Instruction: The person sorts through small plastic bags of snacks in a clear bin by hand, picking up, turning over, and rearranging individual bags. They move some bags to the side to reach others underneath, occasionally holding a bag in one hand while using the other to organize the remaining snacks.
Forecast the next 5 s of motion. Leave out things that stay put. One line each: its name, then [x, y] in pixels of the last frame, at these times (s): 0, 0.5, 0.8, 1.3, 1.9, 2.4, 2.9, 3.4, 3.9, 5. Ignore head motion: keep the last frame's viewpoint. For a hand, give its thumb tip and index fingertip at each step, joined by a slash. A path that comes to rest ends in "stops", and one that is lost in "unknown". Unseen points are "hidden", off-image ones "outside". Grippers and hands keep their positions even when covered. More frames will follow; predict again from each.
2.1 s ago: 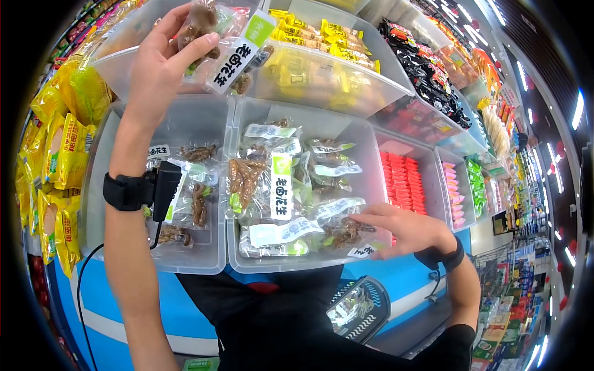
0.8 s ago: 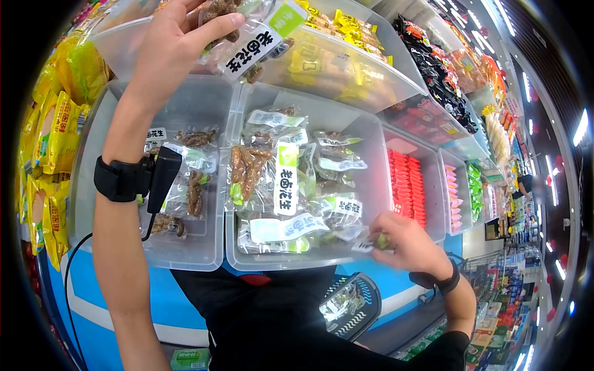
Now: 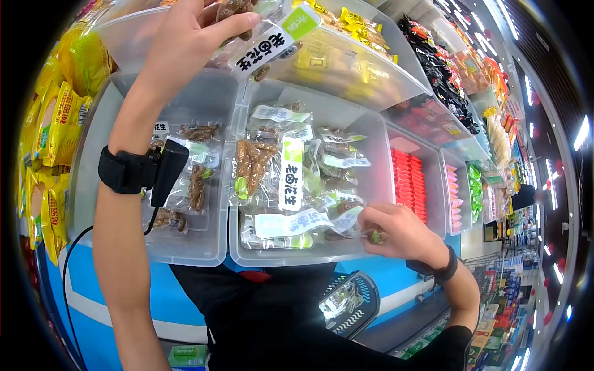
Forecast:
left hand: [254, 19]/outside [256, 24]/outside [253, 26]/outside [258, 26]/outside [258, 23]/outside [260, 26]/outside [256, 28]/outside [254, 30]/[254, 1] stops
right hand: [368, 241]/[368, 223] [367, 250]/[361, 224] [361, 234]/[354, 219] [350, 161]/[344, 121] [355, 134]/[346, 123] [340, 173]/[338, 150] [335, 173]/[341, 151] [345, 150]/[338, 138] [347, 161]/[350, 147] [348, 175]/[342, 145]

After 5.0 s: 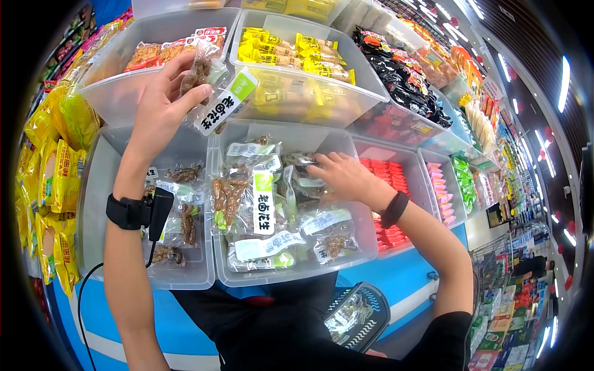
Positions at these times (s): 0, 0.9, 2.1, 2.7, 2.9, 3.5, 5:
clear peanut snack bags with white-green labels: [215, 91] [217, 92] [215, 90] [216, 94] [217, 93] [253, 115] [316, 149]
left hand: [206, 85]/[203, 54] [207, 86]/[205, 54] [205, 85]/[203, 55] [207, 88]/[208, 56] [208, 88]/[208, 55] [244, 107]/[245, 67] [276, 166]/[280, 155]
right hand: [324, 193]/[312, 167] [326, 174]/[316, 172] [322, 183]/[316, 176] [314, 183]/[311, 177] [311, 180]/[307, 173] [319, 167]/[324, 134] [330, 151]/[329, 134]

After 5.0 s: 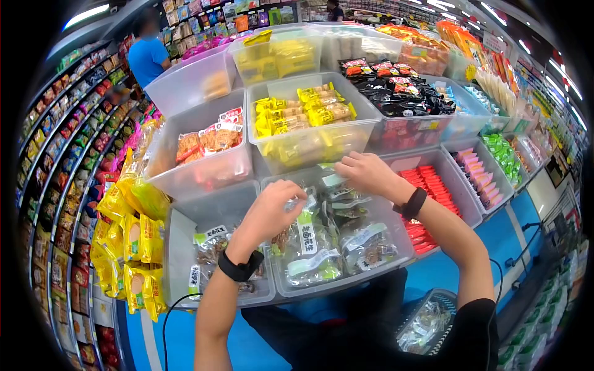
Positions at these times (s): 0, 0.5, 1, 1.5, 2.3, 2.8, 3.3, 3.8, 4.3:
clear peanut snack bags with white-green labels: [336, 181] [360, 161] [350, 182] [351, 182] [356, 175] [382, 175] [364, 164] [352, 192] [370, 191]
left hand: [302, 203]/[303, 195] [346, 220]/[354, 191] [350, 222]/[350, 211] [360, 214]/[353, 211] [351, 182]/[345, 166] [344, 173]/[324, 184] [347, 206]/[347, 181] [350, 217]/[347, 192] [350, 226]/[352, 202]
right hand: [348, 179]/[341, 166] [373, 168]/[379, 150] [358, 171]/[352, 156] [354, 172]/[349, 162] [362, 156]/[361, 158] [389, 157]/[396, 164] [382, 162]/[386, 157] [366, 179]/[365, 177] [372, 161]/[374, 157]

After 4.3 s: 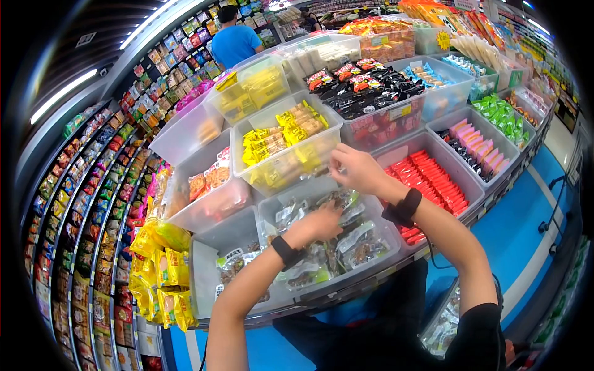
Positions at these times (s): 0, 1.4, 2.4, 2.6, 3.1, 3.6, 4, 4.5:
clear peanut snack bags with white-green labels: [338, 196] [319, 202] [327, 204] [329, 203] [328, 202] [329, 203] [329, 202] [334, 204]
left hand: [340, 230]/[340, 207] [336, 241]/[339, 230] [347, 220]/[345, 218] [351, 225]/[349, 221] [356, 222]/[360, 218] [353, 217]/[352, 212] [355, 212]/[355, 208] [343, 229]/[346, 223]
right hand: [333, 168]/[335, 163] [316, 213]/[320, 193] [348, 201]/[330, 191] [352, 201]/[328, 187] [357, 205]/[328, 189] [354, 198]/[329, 188] [350, 196]/[330, 187] [350, 197]/[335, 195]

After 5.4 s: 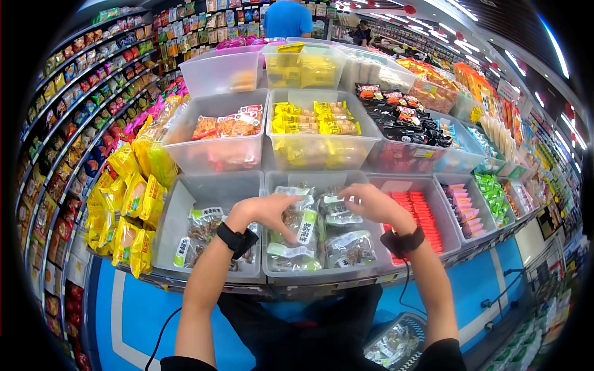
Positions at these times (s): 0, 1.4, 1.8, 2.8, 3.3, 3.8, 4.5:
clear peanut snack bags with white-green labels: [336, 202] [336, 202] [336, 202] [336, 202] [338, 200] [343, 180] [349, 182]
peanut bag with bold white-green label: [297, 224] [278, 173] [279, 171] [272, 188] [239, 226] stops
left hand: [292, 241]/[300, 199] [272, 168]/[273, 168] [273, 165]/[274, 164] [265, 177]/[260, 170] [229, 188]/[222, 176] [337, 208]/[332, 199] [335, 201]/[338, 187]
right hand: [348, 202]/[342, 195] [350, 177]/[352, 171] [351, 182]/[351, 176] [352, 187]/[349, 179] [352, 185]/[350, 181] [356, 171]/[359, 169] [365, 178]/[362, 169]

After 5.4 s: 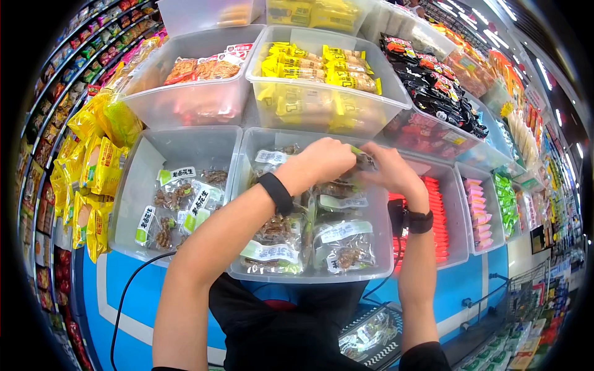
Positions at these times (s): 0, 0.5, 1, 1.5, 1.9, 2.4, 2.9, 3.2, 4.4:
clear peanut snack bags with white-green labels: [362, 162] [367, 149] [390, 132] [390, 131] [397, 132] [388, 148] [411, 142] [419, 143] [419, 142]
clear bag of brown peanuts: hidden hidden [346, 180] [350, 177] [350, 164] [355, 157] [378, 144] [388, 141] [386, 136]
left hand: [336, 169]/[333, 164] [367, 152]/[369, 147] [342, 183]/[339, 164] [338, 177]/[348, 163] [336, 154]/[344, 149] [355, 127]/[362, 123] [387, 123]/[385, 113] [379, 125]/[371, 128] [338, 195]/[348, 178]
right hand: [358, 176]/[363, 150] [360, 161]/[367, 144] [391, 135]/[399, 126] [390, 137]/[400, 123] [395, 133]/[401, 124] [385, 156]/[378, 134] [404, 145]/[407, 127] [415, 145]/[416, 131] [416, 143]/[417, 128]

